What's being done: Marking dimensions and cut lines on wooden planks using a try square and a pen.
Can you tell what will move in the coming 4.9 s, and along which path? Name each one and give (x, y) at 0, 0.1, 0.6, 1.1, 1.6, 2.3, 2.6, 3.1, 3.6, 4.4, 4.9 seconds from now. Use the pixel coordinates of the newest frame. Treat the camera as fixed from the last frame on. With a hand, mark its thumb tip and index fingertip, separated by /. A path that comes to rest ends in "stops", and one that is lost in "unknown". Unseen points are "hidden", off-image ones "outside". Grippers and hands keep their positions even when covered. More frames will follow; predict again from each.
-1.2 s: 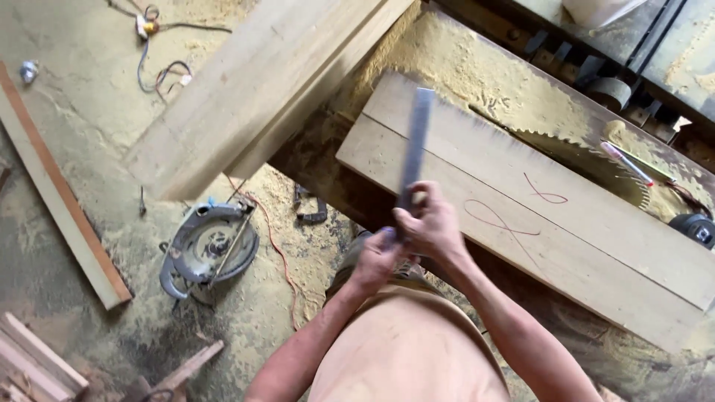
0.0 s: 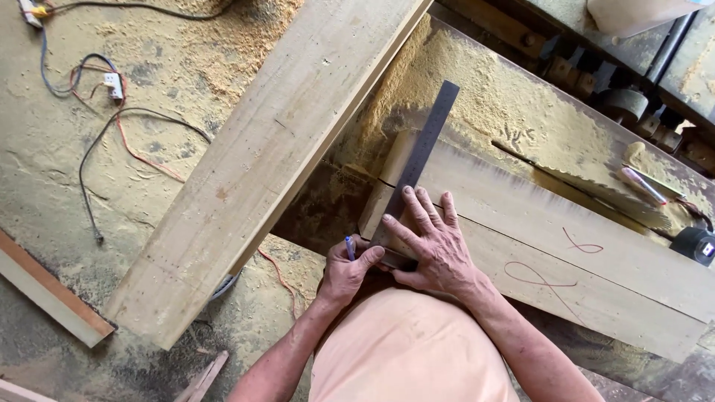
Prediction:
metal try square: (414, 166) (415, 165) (415, 165) (414, 166) (415, 163) (413, 165) (411, 165) (410, 166) (463, 217) outside (689, 311)
blue and white pen: (350, 247) (350, 246) (350, 247) (330, 249) (375, 228) (364, 245) (367, 243) (361, 252) (432, 299) outside (700, 361)
left hand: (384, 248)/(381, 251) (384, 248)/(381, 251) (383, 249)/(380, 252) (356, 244)/(363, 242) (390, 224)/(393, 216) (372, 240)/(378, 237) (382, 236)/(385, 237) (384, 245)/(383, 244) (440, 303)/(436, 318) outside (634, 361)/(659, 353)
right hand: (397, 274)/(382, 218) (396, 273)/(382, 217) (396, 272)/(381, 217) (395, 272)/(381, 219) (395, 271)/(383, 218) (396, 272)/(384, 222) (395, 271)/(384, 221) (393, 270)/(381, 219) (449, 315)/(437, 287) outside (689, 352)/(685, 348)

